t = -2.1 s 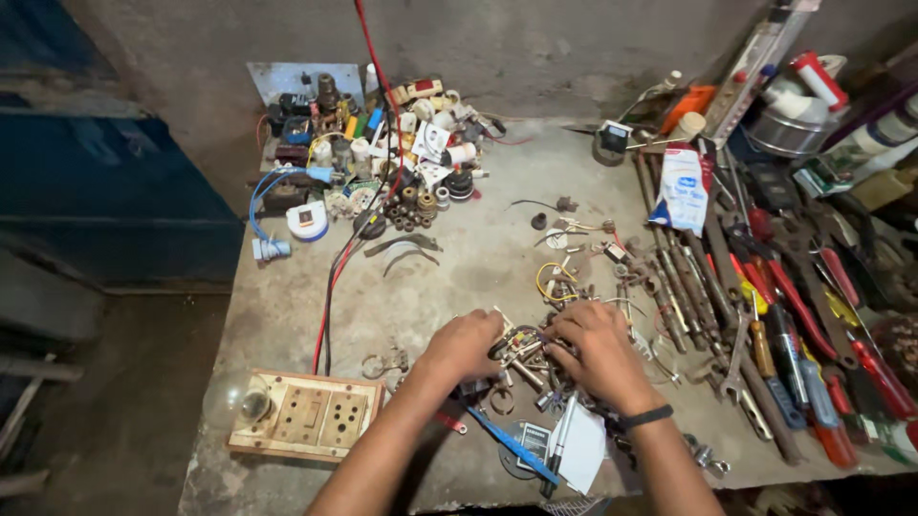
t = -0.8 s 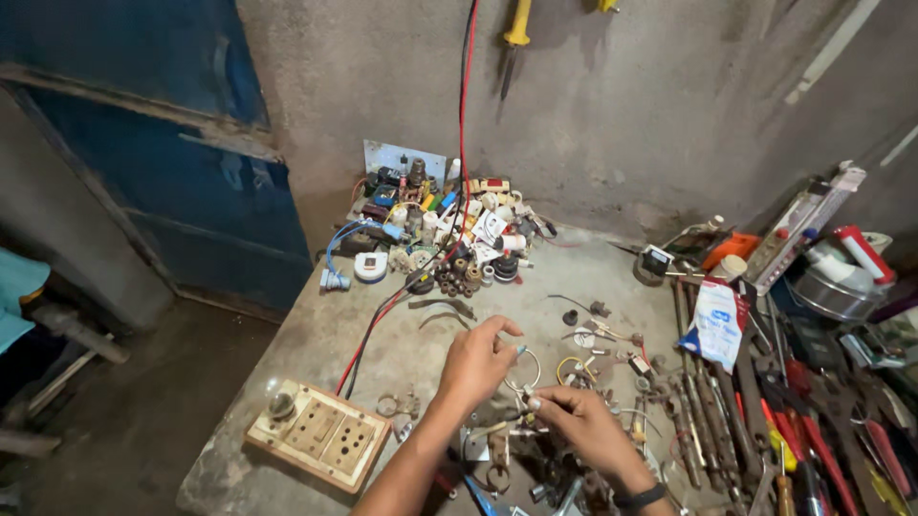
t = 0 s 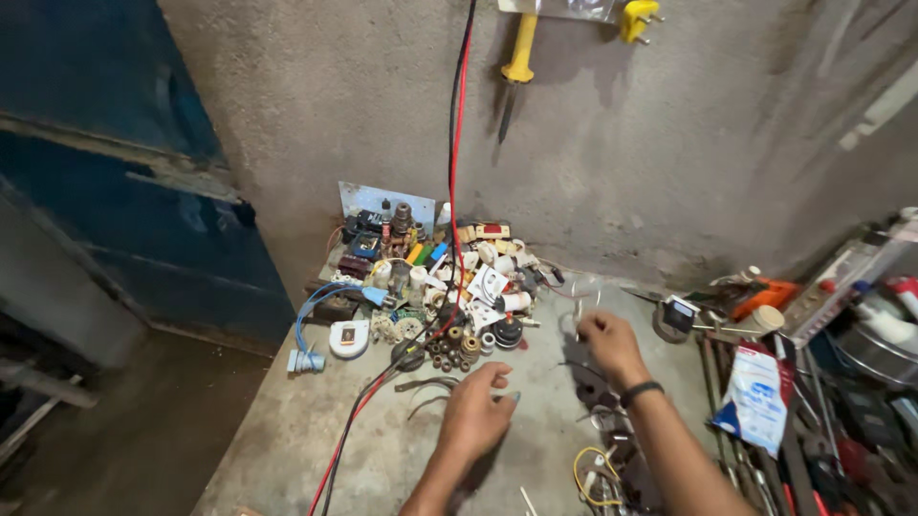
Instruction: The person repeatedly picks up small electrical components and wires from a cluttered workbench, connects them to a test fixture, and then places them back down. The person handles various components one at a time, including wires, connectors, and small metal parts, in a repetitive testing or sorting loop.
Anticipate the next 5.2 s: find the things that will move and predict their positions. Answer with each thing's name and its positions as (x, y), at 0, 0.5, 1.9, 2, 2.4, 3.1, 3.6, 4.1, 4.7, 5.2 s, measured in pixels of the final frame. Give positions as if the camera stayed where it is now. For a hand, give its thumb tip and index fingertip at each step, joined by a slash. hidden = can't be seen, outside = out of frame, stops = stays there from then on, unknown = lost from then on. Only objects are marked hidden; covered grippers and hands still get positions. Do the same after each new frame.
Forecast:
metal ring with white stem: (584, 298) (516, 253) (346, 373) (339, 363) (346, 363) (359, 363) (352, 373) (363, 361) (349, 368) (349, 368)
white and blue round device: (349, 337) (349, 337) (349, 337) (349, 337) (334, 341) (347, 335) (328, 319) (323, 323) (318, 327) (223, 404)
left hand: (512, 398)/(504, 370) (524, 326)/(508, 293) (260, 346)/(267, 336) (292, 366)/(298, 357) (322, 359)/(335, 344) (345, 351)/(354, 325) (345, 340)/(345, 316) (346, 342)/(347, 325) (346, 346)/(350, 325) (410, 404)/(432, 369)
right hand: (581, 323)/(581, 334) (521, 278)/(519, 287) (336, 384)/(338, 398) (332, 383)/(332, 396) (352, 358)/(357, 373) (353, 378)/(367, 385) (353, 388)/(368, 389) (362, 374)/(372, 370) (380, 400)/(389, 392) outside

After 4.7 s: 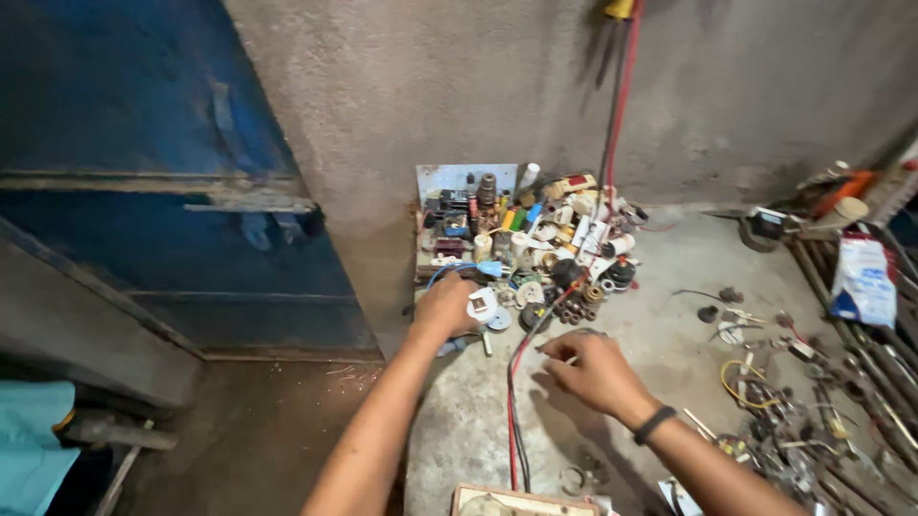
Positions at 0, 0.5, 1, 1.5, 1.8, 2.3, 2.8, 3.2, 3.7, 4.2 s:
white and blue round device: (482, 304) (575, 384) (575, 384) (503, 306) (490, 292) (489, 292) (485, 301) (485, 305) (490, 303) (475, 305)
left hand: (478, 320)/(473, 299) (631, 356)/(638, 320) (613, 407)/(598, 396) (474, 327)/(465, 294) (476, 317)/(463, 289) (481, 314)/(467, 291) (475, 316)/(465, 292) (475, 329)/(465, 297) (486, 324)/(476, 290) (713, 416)/(713, 389)
right hand: (551, 363)/(550, 354) (766, 457)/(768, 442) (743, 458)/(743, 441) (529, 342)/(529, 335) (518, 323)/(521, 318) (505, 322)/(508, 327) (525, 292)/(527, 295) (517, 286)/(520, 286) (538, 289)/(540, 287) (772, 427)/(769, 411)

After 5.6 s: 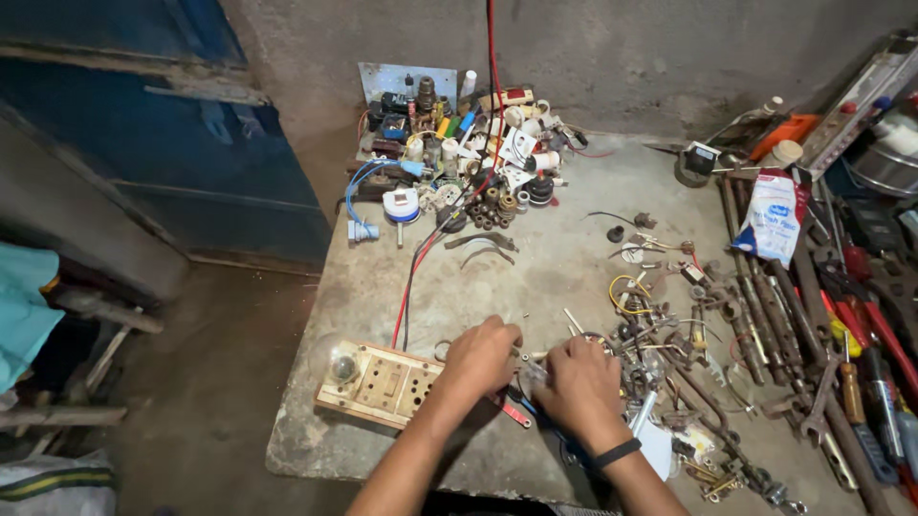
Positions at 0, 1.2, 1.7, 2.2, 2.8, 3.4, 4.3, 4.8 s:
small white square plate: (532, 371) (454, 178) hidden hidden hidden hidden hidden hidden
rusty brown metal bracket: hidden hidden hidden hidden hidden hidden (573, 374) (613, 209)
left hand: (505, 356)/(514, 345) (404, 179)/(415, 165) (402, 203)/(408, 193) (410, 198)/(414, 191) (424, 194)/(426, 186) (482, 178)/(487, 170) (550, 382)/(553, 360) (596, 219)/(602, 197)
right hand: (541, 388)/(550, 369) (469, 184)/(467, 176) (434, 187)/(435, 184) (443, 171)/(448, 172) (452, 160)/(455, 163) (548, 236)/(553, 228) (581, 392)/(596, 377) (627, 235)/(623, 232)

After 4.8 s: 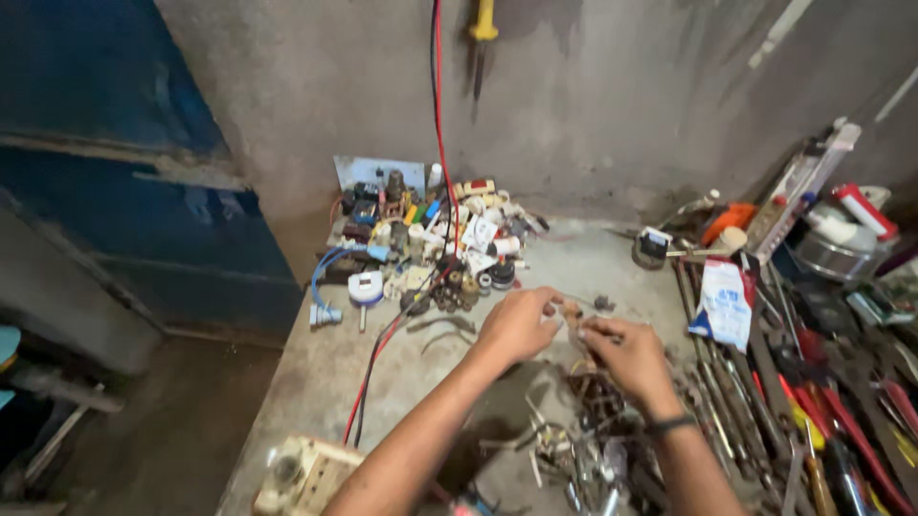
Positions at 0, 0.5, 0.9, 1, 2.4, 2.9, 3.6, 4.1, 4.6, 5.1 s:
rusty brown metal bracket: (569, 311) (501, 182) (511, 193) (538, 201) hidden hidden hidden hidden hidden hidden
white marker with black cap: hidden hidden hidden hidden (641, 493) (567, 429) (392, 250) (358, 184) (385, 210) (383, 198)
left hand: (552, 321)/(558, 300) (490, 190)/(488, 174) (501, 195)/(500, 182) (531, 214)/(532, 199) (580, 489)/(587, 458) (548, 450)/(550, 452) (379, 283)/(377, 272) (349, 177)/(351, 163) (372, 198)/(373, 191) (372, 195)/(370, 192)
right hand: (585, 335)/(582, 331) (516, 181)/(514, 176) (524, 191)/(520, 185) (545, 209)/(542, 201) outside/(673, 483) (597, 478)/(599, 445) (396, 282)/(395, 256) (343, 155)/(356, 142) (382, 175)/(387, 167) (384, 178)/(392, 161)

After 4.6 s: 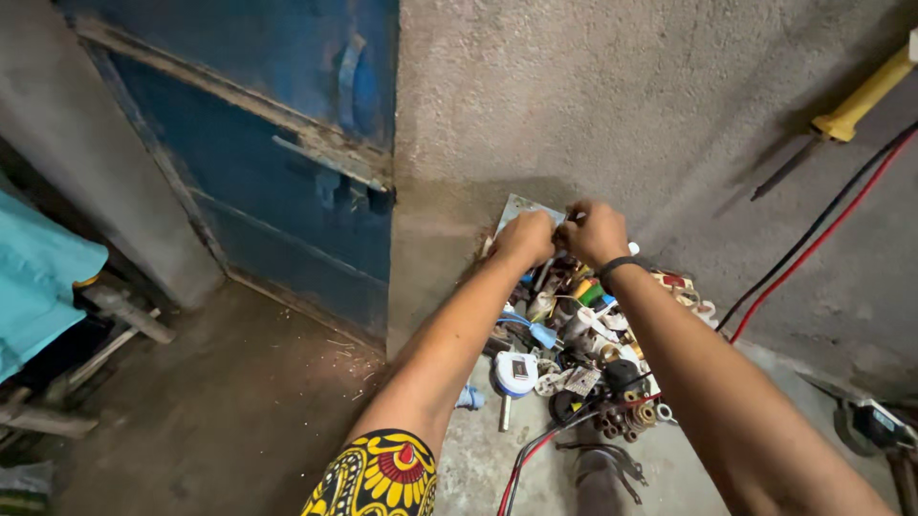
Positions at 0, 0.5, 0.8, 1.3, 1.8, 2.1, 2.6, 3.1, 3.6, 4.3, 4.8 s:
white marker with black cap: (549, 262) (549, 245) (567, 240) stops
left hand: (542, 247)/(544, 237) (541, 240)/(536, 235) (558, 236)/(555, 230) outside outside outside outside outside outside outside outside
right hand: (566, 224)/(572, 214) (574, 233)/(588, 213) (612, 272)/(611, 259) outside outside outside outside outside outside outside outside

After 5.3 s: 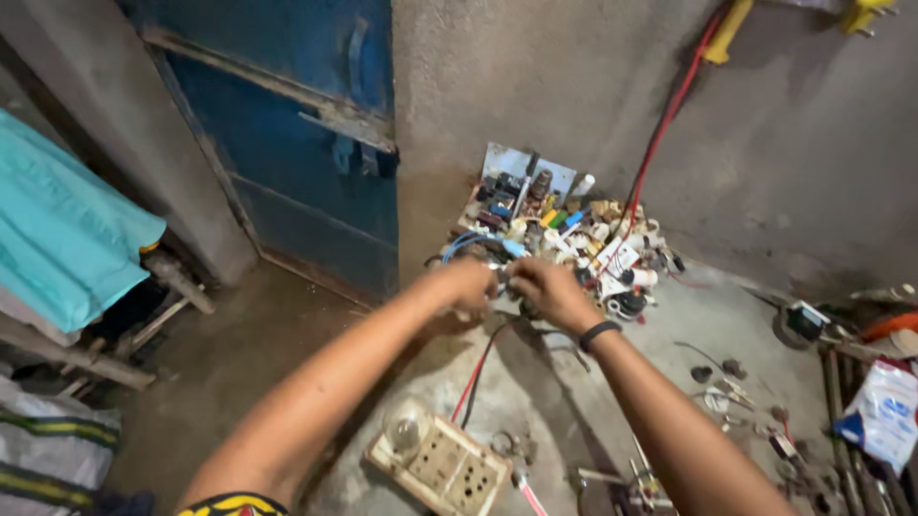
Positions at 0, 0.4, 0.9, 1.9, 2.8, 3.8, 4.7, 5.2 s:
dark metal switch part: (509, 281) (515, 271) (619, 336) (499, 288) (498, 307) hidden (513, 310) (513, 310)
red and black cable with taped joint: (524, 313) (515, 312) (538, 307) hidden hidden (536, 302) (552, 310) (552, 310)
left hand: (485, 307)/(492, 298) (489, 350)/(493, 332) (550, 354)/(547, 330) (484, 311)/(474, 300) (477, 313)/(474, 304) (518, 319)/(520, 306) (592, 498)/(596, 483) outside
right hand: (515, 283)/(513, 275) (514, 273)/(515, 274) (615, 329)/(610, 334) (507, 289)/(511, 283) (506, 313)/(512, 311) (569, 349)/(568, 341) (658, 511)/(664, 494) outside

